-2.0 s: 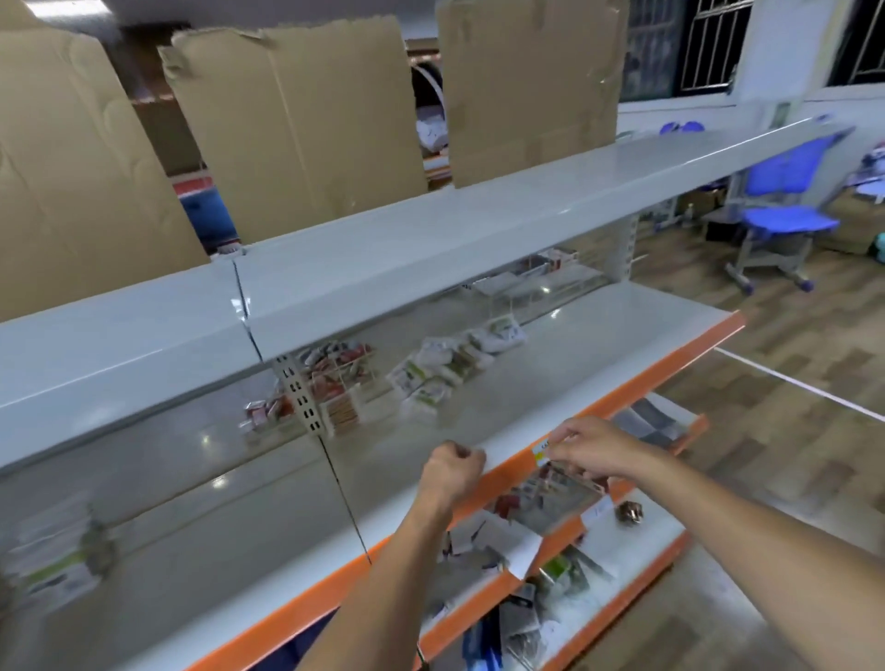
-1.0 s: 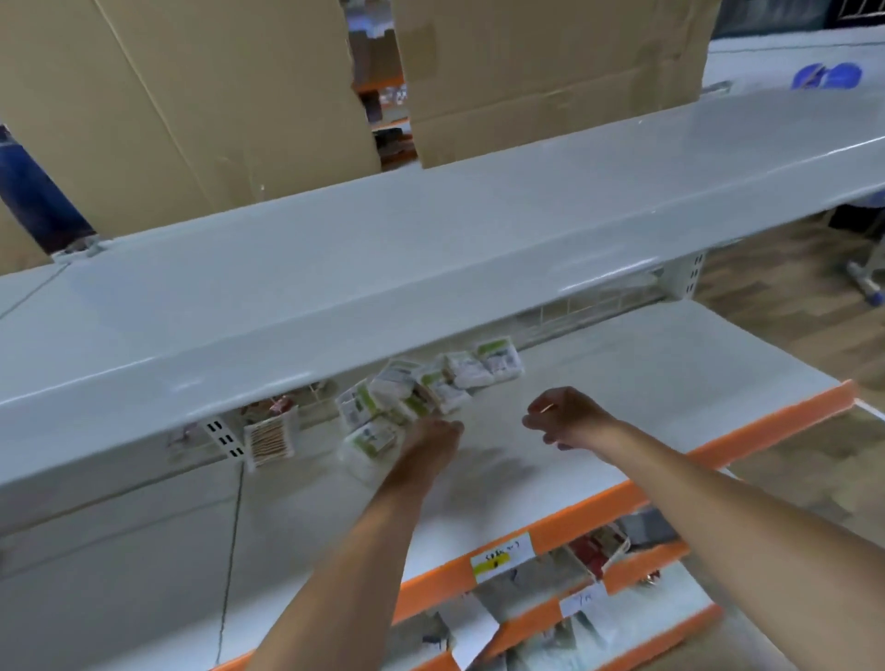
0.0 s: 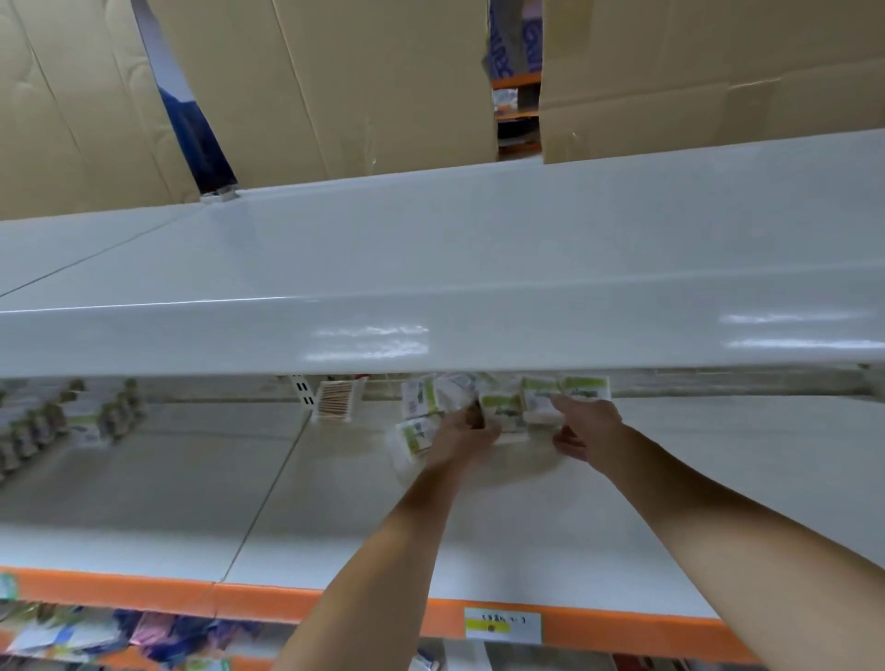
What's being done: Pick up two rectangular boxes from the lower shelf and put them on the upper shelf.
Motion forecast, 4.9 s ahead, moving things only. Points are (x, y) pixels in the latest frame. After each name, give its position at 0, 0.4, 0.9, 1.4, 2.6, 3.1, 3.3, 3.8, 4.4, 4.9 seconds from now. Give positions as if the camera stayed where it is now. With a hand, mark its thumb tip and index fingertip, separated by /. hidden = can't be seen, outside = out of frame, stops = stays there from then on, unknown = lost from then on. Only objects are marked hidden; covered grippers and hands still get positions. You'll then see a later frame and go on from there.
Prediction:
cotton swab pack with green label: (502, 412) (477, 435) (422, 446) (317, 500) (0, 556) (27, 493) (42, 472) (84, 442) (70, 426) hidden
cotton swab pack with green label: (541, 400) (526, 399) (494, 414) (405, 459) (81, 517) (75, 461) (95, 441) (97, 437) (83, 441) (70, 450)
left hand: (500, 425)/(496, 421) (459, 451)/(461, 444) (413, 471)/(409, 466) (313, 534)/(306, 526) outside outside outside (35, 456)/(52, 446) (27, 454)/(44, 445) (5, 475)/(16, 457)
right hand: (548, 400)/(561, 413) (524, 408)/(548, 407) (502, 432)/(508, 432) (417, 470)/(415, 470) (79, 533)/(81, 523) (66, 478)/(67, 470) (86, 459)/(90, 449) (91, 458)/(86, 448) (72, 465)/(79, 453) (60, 468)/(72, 462)

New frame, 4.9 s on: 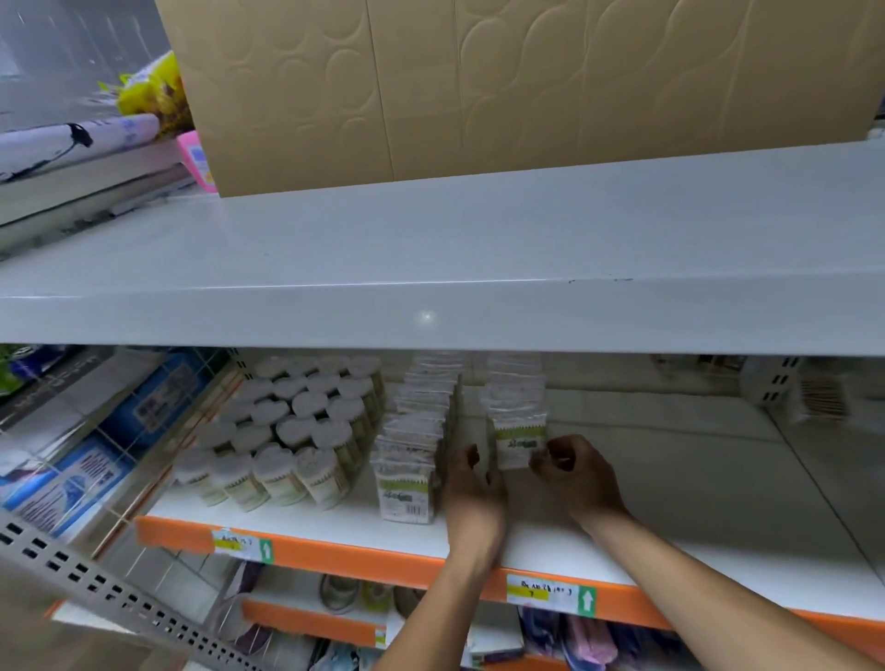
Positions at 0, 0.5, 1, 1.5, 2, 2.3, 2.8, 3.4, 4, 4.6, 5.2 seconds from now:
left hand: (493, 465)/(476, 444) (594, 493)/(590, 494) (800, 514)/(800, 531) outside outside outside outside outside outside outside outside
right hand: (531, 459)/(546, 454) (647, 479)/(650, 483) outside outside outside outside outside outside outside outside outside

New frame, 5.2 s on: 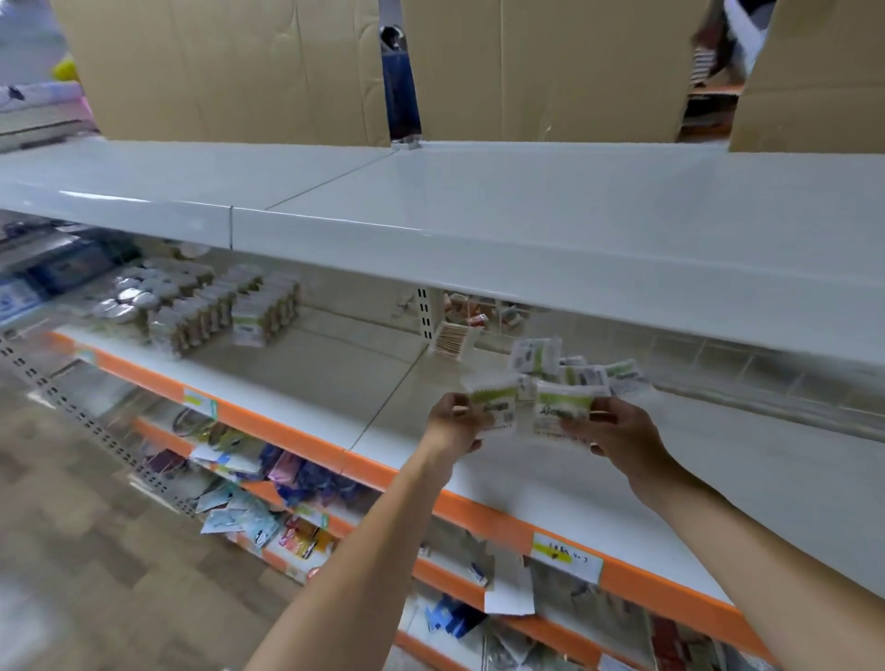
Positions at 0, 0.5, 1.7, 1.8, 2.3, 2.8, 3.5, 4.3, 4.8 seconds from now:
cotton swab pack with green label: (492, 404) (417, 414) (234, 382) (235, 373) (246, 346) (257, 339) (242, 339) hidden hidden
cotton swab pack with green label: (564, 410) (481, 414) (264, 367) (263, 358) (258, 335) (244, 332) (234, 337) (225, 344) (222, 343)
left hand: (490, 418)/(478, 408) (412, 427)/(397, 417) (210, 386)/(204, 379) (210, 376)/(201, 368) (220, 347)/(215, 336) (229, 333)/(230, 326) (214, 333)/(220, 327) (178, 361)/(199, 334) (168, 371)/(189, 347)
right hand: (559, 423)/(567, 409) (479, 425)/(485, 415) (263, 378)/(270, 365) (261, 368)/(269, 356) (254, 344)/(263, 331) (243, 342)/(249, 331) (230, 347)/(244, 337) (224, 347)/(237, 343) (217, 350)/(236, 343)

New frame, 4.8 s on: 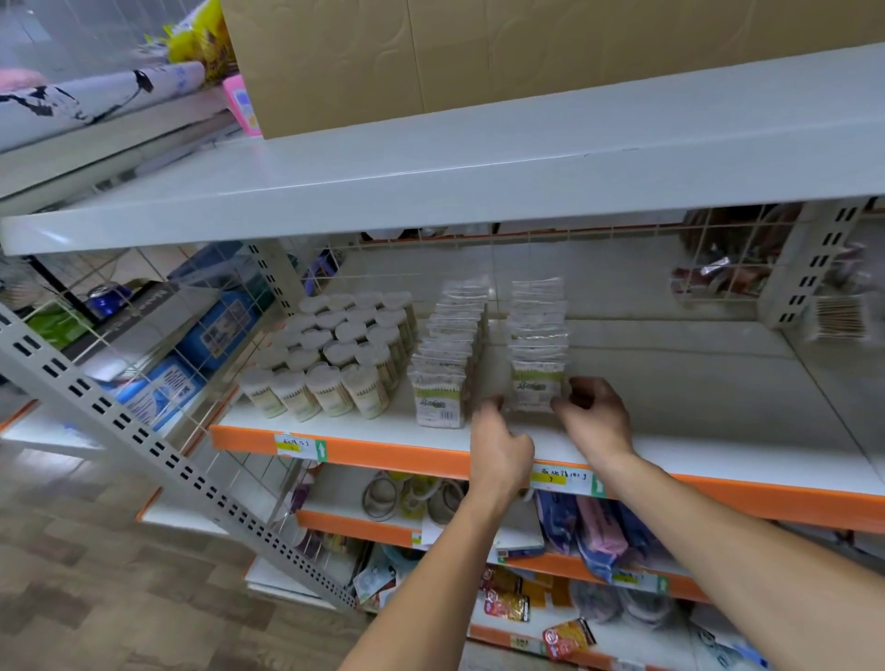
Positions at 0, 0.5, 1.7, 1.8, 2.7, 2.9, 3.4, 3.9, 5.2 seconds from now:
left hand: (513, 443)/(502, 402) (614, 426)/(627, 404) outside outside outside outside outside outside outside
right hand: (552, 397)/(566, 382) (683, 414)/(683, 399) outside outside outside outside outside outside outside

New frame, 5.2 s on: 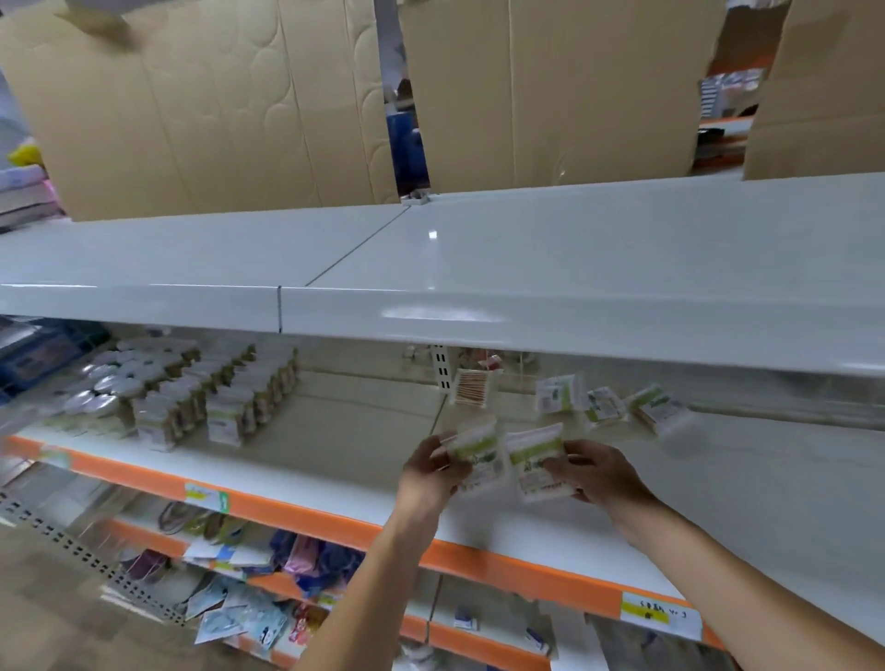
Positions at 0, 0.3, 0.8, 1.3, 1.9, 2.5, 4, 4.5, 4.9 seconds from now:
cotton swab pack with green label: (474, 455) (401, 468) (307, 478) (296, 454) (333, 395) (342, 363) hidden hidden hidden
cotton swab pack with green label: (536, 461) (470, 468) (374, 477) (341, 445) (349, 419) (346, 408) (327, 370) stops
left hand: (468, 477)/(461, 440) (387, 478)/(377, 448) (288, 488)/(276, 469) (269, 458)/(265, 439) (301, 406)/(308, 391) (317, 380)/(316, 358) (297, 419)/(314, 402) (355, 407)/(371, 393) (440, 423)/(453, 412)
right hand: (547, 462)/(545, 451) (474, 470)/(472, 461) (369, 482)/(370, 474) (339, 449)/(336, 441) (345, 423)/(342, 413) (344, 416)/(343, 403) (329, 377)/(343, 372) (398, 405)/(406, 399) (481, 431)/(486, 421)

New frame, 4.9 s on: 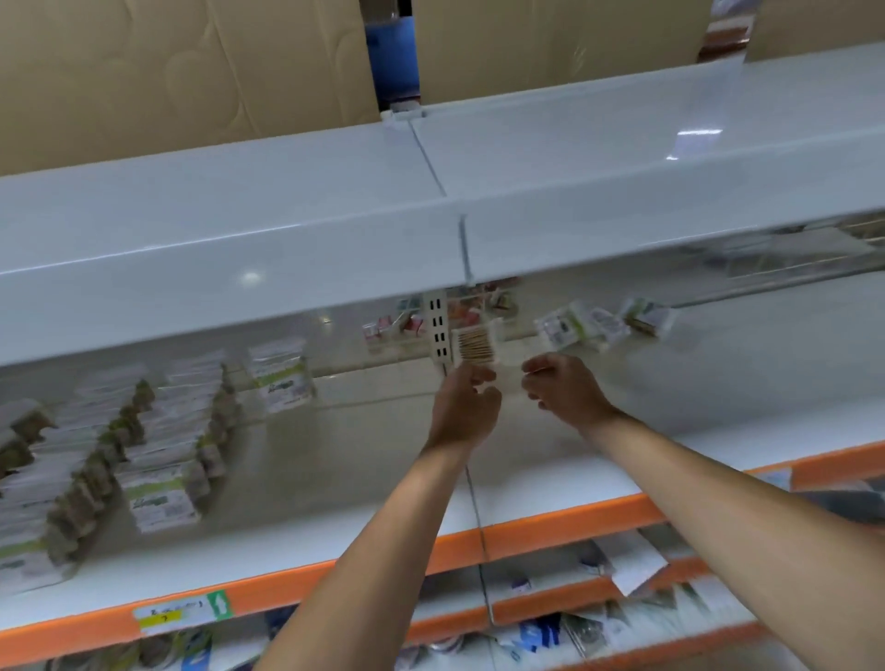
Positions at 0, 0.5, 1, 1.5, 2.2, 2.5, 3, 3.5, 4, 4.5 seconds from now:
cotton swab pack with wooden sticks: (476, 344) (476, 344) (480, 333) (499, 335) (531, 364) (535, 369) (497, 395) (392, 436) (303, 418) (296, 398)
cotton swab pack with green label: (650, 318) (650, 318) (642, 313) (646, 326) (657, 358) (644, 363) (596, 380) (494, 409) (398, 407) (369, 420)
left hand: (487, 389)/(494, 372) (581, 362)/(573, 357) (511, 362)/(495, 326) (509, 345)/(497, 335) (537, 353)/(544, 356) (549, 382)/(539, 374) (515, 411)/(495, 402) (398, 454)/(368, 445) (293, 435)/(277, 426) (275, 415)/(268, 400)
right hand: (524, 384)/(522, 372) (643, 351)/(635, 340) (634, 324)/(643, 314) (649, 325)/(654, 328) (652, 366)/(661, 348) (647, 374)/(643, 353) (601, 397)/(592, 371) (500, 427)/(492, 397) (397, 426)/(402, 399) (363, 437)/(373, 411)

